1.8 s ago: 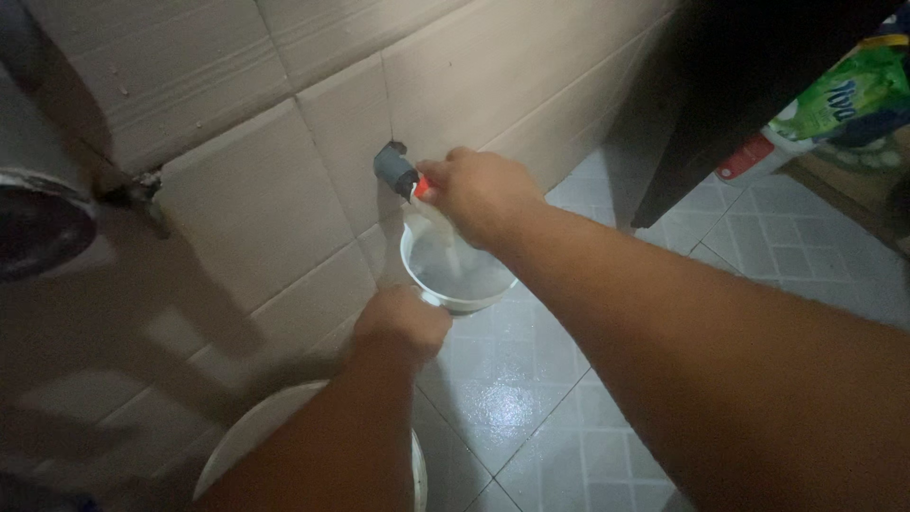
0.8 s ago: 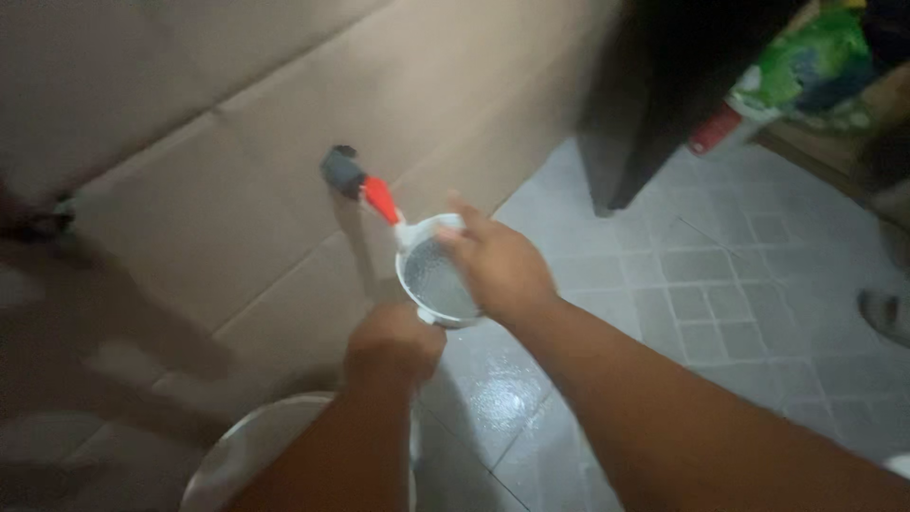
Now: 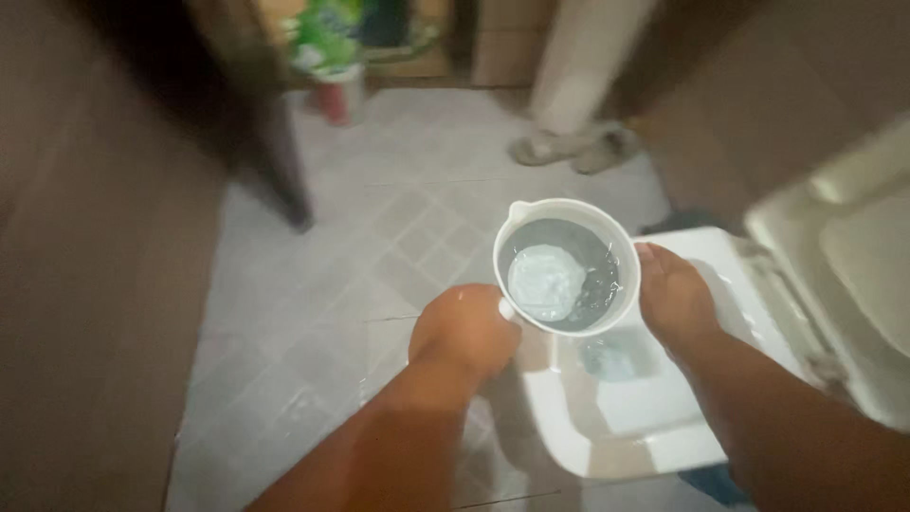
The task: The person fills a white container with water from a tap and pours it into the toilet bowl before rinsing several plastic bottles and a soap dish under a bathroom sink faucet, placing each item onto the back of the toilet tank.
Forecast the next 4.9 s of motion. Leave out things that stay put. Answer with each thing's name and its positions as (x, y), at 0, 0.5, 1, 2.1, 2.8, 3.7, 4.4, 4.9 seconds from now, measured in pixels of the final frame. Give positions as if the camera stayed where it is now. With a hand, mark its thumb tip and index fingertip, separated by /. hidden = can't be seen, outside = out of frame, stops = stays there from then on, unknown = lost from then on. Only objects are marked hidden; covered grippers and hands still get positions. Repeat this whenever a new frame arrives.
white and grey water dipper: (566, 267) (734, 463) outside outside outside (747, 416) (662, 312) (872, 226)
left hand: (501, 336)/(501, 341) (669, 454)/(660, 439) outside (728, 498)/(722, 478) (635, 465)/(622, 459) (692, 466)/(669, 456) (637, 357)/(621, 348) (787, 353)/(760, 310)
right hand: (645, 253)/(646, 251) (814, 464)/(748, 461) outside outside outside (795, 445)/(739, 438) (721, 403)/(729, 395) (846, 384)/(837, 369)

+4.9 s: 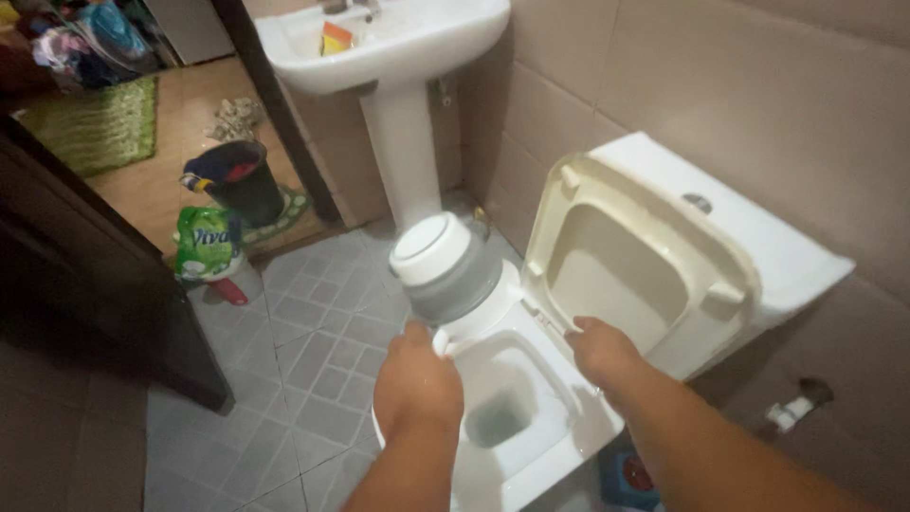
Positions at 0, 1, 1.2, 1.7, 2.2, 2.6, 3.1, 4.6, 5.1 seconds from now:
white and grey water dipper: (445, 267) (318, 160) (263, 128) outside (255, 173) outside outside hidden hidden
left hand: (444, 357)/(426, 339) (379, 272)/(357, 273) (328, 257)/(304, 257) (309, 198)/(319, 233) (305, 348)/(306, 360) outside outside outside outside
right hand: (571, 334)/(577, 324) (630, 149)/(616, 143) (645, 121)/(612, 139) outside (392, 197)/(443, 112) (105, 503)/(88, 419) outside outside outside

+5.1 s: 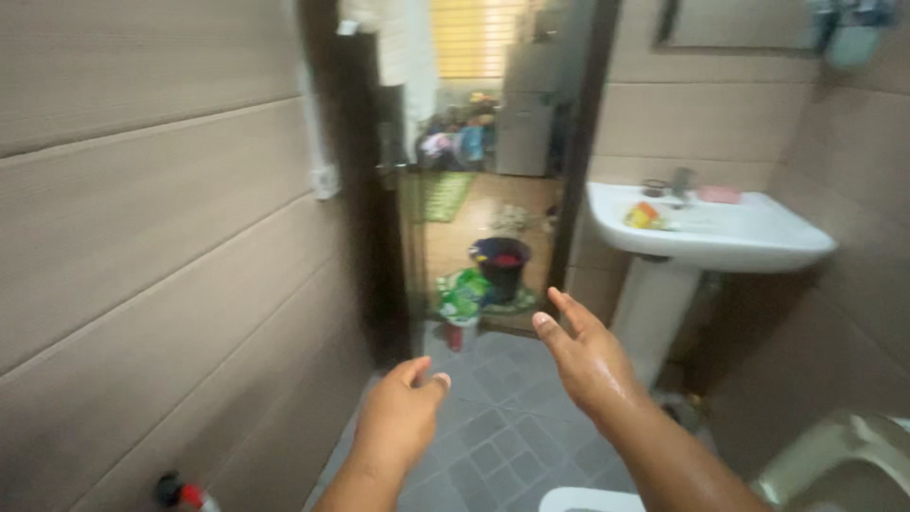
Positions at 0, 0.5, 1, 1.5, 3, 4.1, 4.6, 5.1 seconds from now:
cream toilet lid and seat: (839, 466) (839, 466) (839, 466) (839, 466) (839, 466) (839, 466) outside outside
left hand: (442, 380)/(421, 363) (447, 257)/(446, 249) (555, 188)/(551, 179) (615, 156)/(613, 150) (872, 154)/(891, 148) outside outside outside
right hand: (542, 315)/(556, 290) (557, 214)/(579, 194) (615, 189)/(640, 177) (666, 143)/(685, 139) outside outside outside outside

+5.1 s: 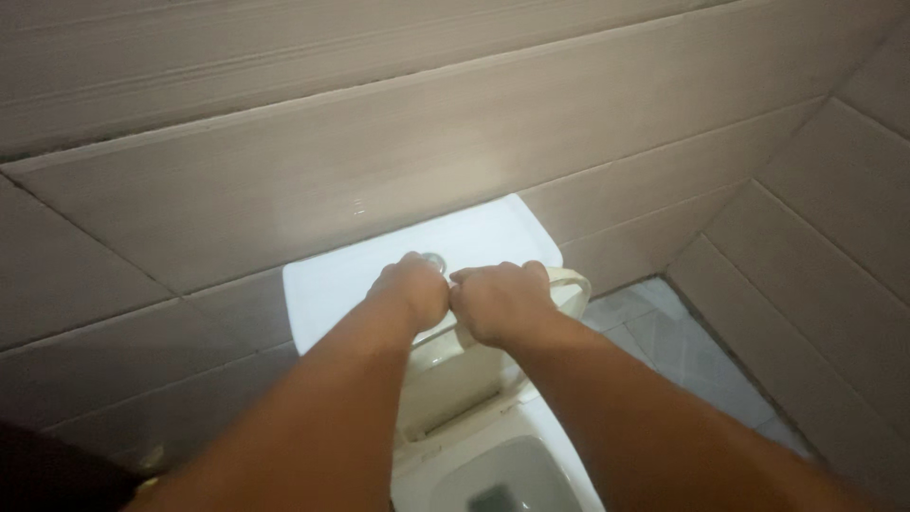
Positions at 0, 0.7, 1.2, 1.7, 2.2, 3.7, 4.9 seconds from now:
cream toilet lid and seat: (469, 363) (469, 362) (477, 349) (471, 358) (456, 375) (473, 376) (536, 494)
left hand: (439, 289)/(437, 277) (447, 289)/(426, 277) (452, 275)/(445, 274) (453, 273)/(442, 257) (460, 284)/(447, 269) (457, 283)/(436, 263) outside/(530, 505)
right hand: (462, 296)/(457, 292) (473, 301)/(476, 301) (471, 278)/(468, 276) (472, 291)/(460, 271) (469, 285)/(463, 263) (480, 293)/(476, 279) outside/(590, 505)

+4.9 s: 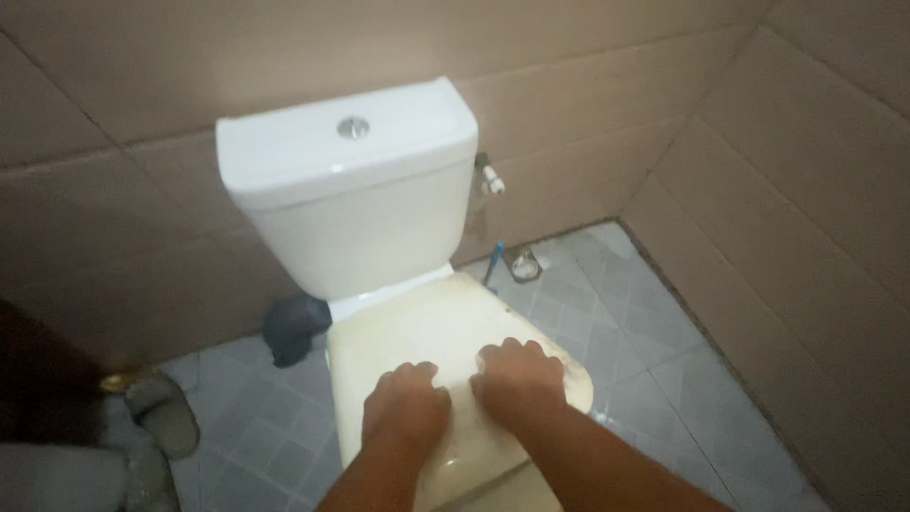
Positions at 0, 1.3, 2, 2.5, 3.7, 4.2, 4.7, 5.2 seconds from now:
cream toilet lid and seat: (455, 377) (430, 340) hidden hidden hidden hidden hidden hidden
left hand: (435, 388)/(432, 370) (431, 343)/(411, 309) unknown
right hand: (480, 379)/(488, 367) (480, 343)/(494, 310) unknown

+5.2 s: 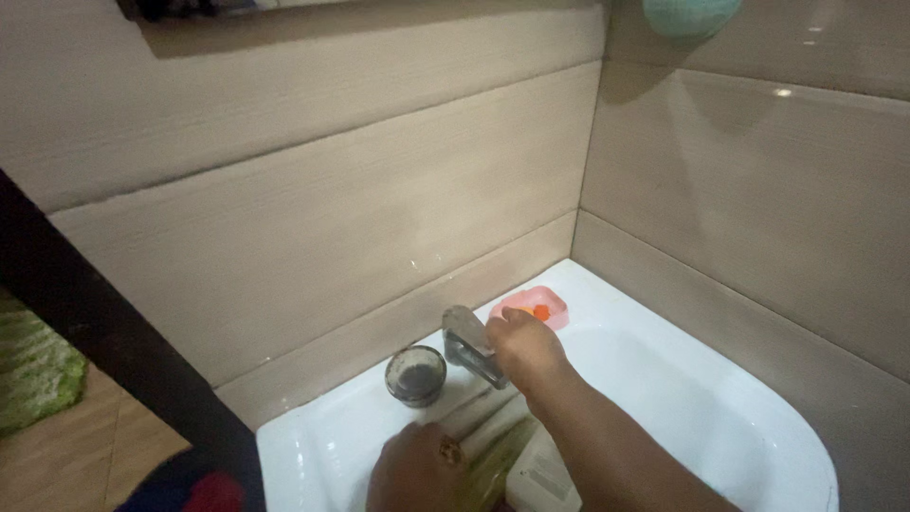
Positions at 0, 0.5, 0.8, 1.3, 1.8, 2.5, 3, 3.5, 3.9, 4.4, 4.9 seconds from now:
yellow bottle with orange cap: (448, 455) (461, 453) (468, 452) (492, 406) (535, 418) (513, 407) (524, 413) (518, 401) (521, 399) (516, 394) (513, 394)
metal faucet lever: (465, 326) (479, 319) stops
left hand: (453, 441)/(448, 427) (478, 422)/(474, 426) (484, 469)/(448, 422) (514, 429)/(469, 380) (515, 397)/(490, 382) (518, 405)/(512, 408) (561, 427)/(489, 369) (548, 422)/(481, 370) (558, 412)/(509, 369) (533, 408)/(534, 374) (554, 419)/(495, 368)
right hand: (497, 328)/(502, 313) (515, 300)/(517, 309) (546, 333)/(538, 336) (541, 362)/(534, 369) (526, 377)/(501, 383) (519, 401)/(501, 411) (523, 419)/(508, 405) (512, 399)/(507, 388) (515, 376)/(518, 372) (503, 398)/(508, 382) (499, 401)/(495, 384)

